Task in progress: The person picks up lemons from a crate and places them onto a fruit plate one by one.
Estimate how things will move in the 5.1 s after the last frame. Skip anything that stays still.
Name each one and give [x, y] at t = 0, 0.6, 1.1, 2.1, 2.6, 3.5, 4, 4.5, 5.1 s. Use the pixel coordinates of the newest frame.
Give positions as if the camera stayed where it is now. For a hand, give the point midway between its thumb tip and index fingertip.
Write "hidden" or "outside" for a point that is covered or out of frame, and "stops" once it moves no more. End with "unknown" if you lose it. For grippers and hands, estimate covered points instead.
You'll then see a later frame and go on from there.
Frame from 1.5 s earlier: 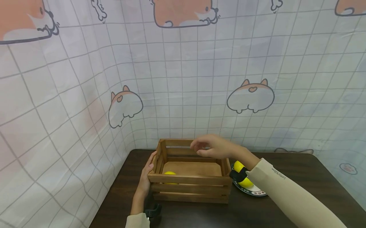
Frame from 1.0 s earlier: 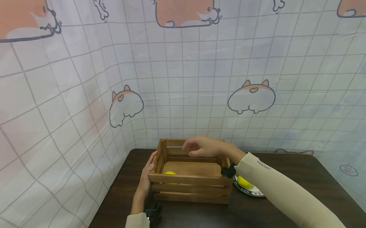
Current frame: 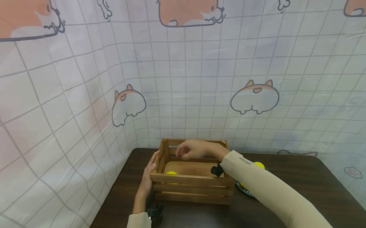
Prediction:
yellow lemon: [172, 177] [172, 177] [172, 177] [172, 177] [172, 177] [172, 178] [173, 177] [175, 170] [183, 159]
right hand: [179, 156] [176, 160] [175, 162] [173, 167] [171, 170] [173, 177] [173, 175] [174, 168] [182, 159]

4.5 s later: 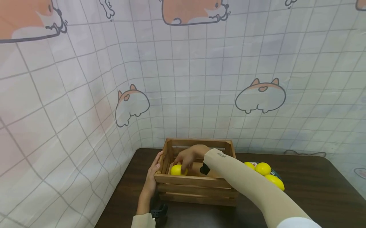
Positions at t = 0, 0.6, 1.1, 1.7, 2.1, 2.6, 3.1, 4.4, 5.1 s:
yellow lemon: [178, 171] [187, 159] [193, 151] [213, 148] [226, 152] [238, 156] [247, 163] [263, 191] [266, 192]
right hand: [178, 168] [186, 160] [192, 150] [211, 145] [224, 149] [236, 153] [245, 160] [258, 186] [261, 188]

